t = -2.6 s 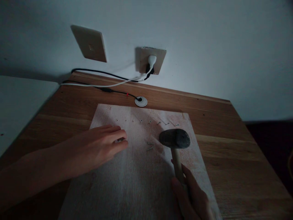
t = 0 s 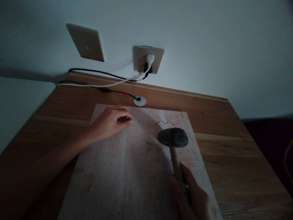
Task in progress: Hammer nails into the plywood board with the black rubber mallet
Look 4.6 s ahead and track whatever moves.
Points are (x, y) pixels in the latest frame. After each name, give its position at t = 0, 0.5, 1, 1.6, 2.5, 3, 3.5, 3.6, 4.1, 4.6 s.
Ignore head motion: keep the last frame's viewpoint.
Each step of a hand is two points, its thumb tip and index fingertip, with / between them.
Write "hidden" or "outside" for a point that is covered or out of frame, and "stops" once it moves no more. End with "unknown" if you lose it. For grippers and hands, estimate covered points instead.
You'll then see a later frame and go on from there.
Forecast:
black rubber mallet: hidden hidden (172, 148) (146, 128) (150, 129) (145, 131) (148, 130) (148, 130) (151, 129) (147, 129)

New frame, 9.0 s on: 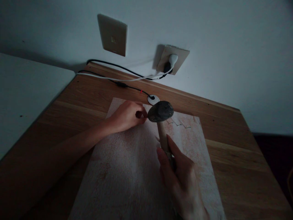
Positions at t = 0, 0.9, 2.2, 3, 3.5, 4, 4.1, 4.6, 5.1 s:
black rubber mallet: (162, 127) (165, 127) (174, 137) (187, 147) (187, 146) (187, 146) (185, 146) stops
left hand: (143, 118)/(145, 120) (143, 118)/(145, 120) (144, 119)/(144, 118) (156, 141)/(164, 144) (155, 142)/(163, 147) (133, 126)/(144, 134) (133, 122)/(140, 126) (137, 115)/(139, 114) (139, 114)/(142, 114)
right hand: (161, 149)/(159, 137) (163, 151)/(163, 138) (172, 163)/(172, 148) (190, 170)/(182, 154) (189, 170)/(181, 152) (189, 168)/(181, 150) (188, 168)/(181, 151) (189, 168)/(180, 153) (188, 168)/(179, 154)

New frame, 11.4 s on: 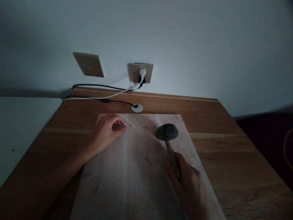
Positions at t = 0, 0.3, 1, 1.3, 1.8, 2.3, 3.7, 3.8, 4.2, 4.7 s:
black rubber mallet: (169, 145) (161, 142) (131, 133) (131, 134) (134, 132) (132, 135) (166, 148) stops
small steel nail: (148, 160) (148, 160) hidden hidden hidden hidden hidden (115, 123) (114, 125) (115, 126)
left hand: (124, 126)/(122, 125) (124, 127)/(122, 128) (120, 128)/(122, 130) (120, 128)/(122, 130) (122, 126)/(123, 127) (121, 128)/(123, 128) (112, 122)/(115, 122) (113, 123)/(115, 123) (112, 126)/(115, 125) (113, 126)/(115, 128)
right hand: (167, 161)/(167, 157) (159, 160)/(159, 157) (132, 149)/(133, 146) (132, 150)/(134, 147) (135, 149)/(136, 145) (133, 150)/(134, 148) (165, 164)/(167, 158) stops

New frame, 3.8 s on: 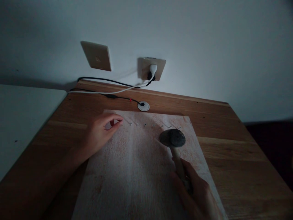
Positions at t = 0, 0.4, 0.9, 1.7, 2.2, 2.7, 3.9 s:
black rubber mallet: (174, 152) (174, 152) (174, 151) (146, 137) (134, 134) (132, 134) (165, 155)
left hand: (119, 121)/(121, 121) (118, 123)/(122, 123) (119, 124)/(121, 126) (120, 125)/(121, 127) (120, 126)/(123, 115) (120, 125)/(122, 113) (121, 124)/(122, 116)
right hand: (173, 169)/(173, 162) (172, 169)/(172, 162) (172, 169)/(172, 162) (145, 156)/(143, 152) (134, 151)/(132, 148) (133, 150)/(130, 148) (167, 171)/(166, 157)

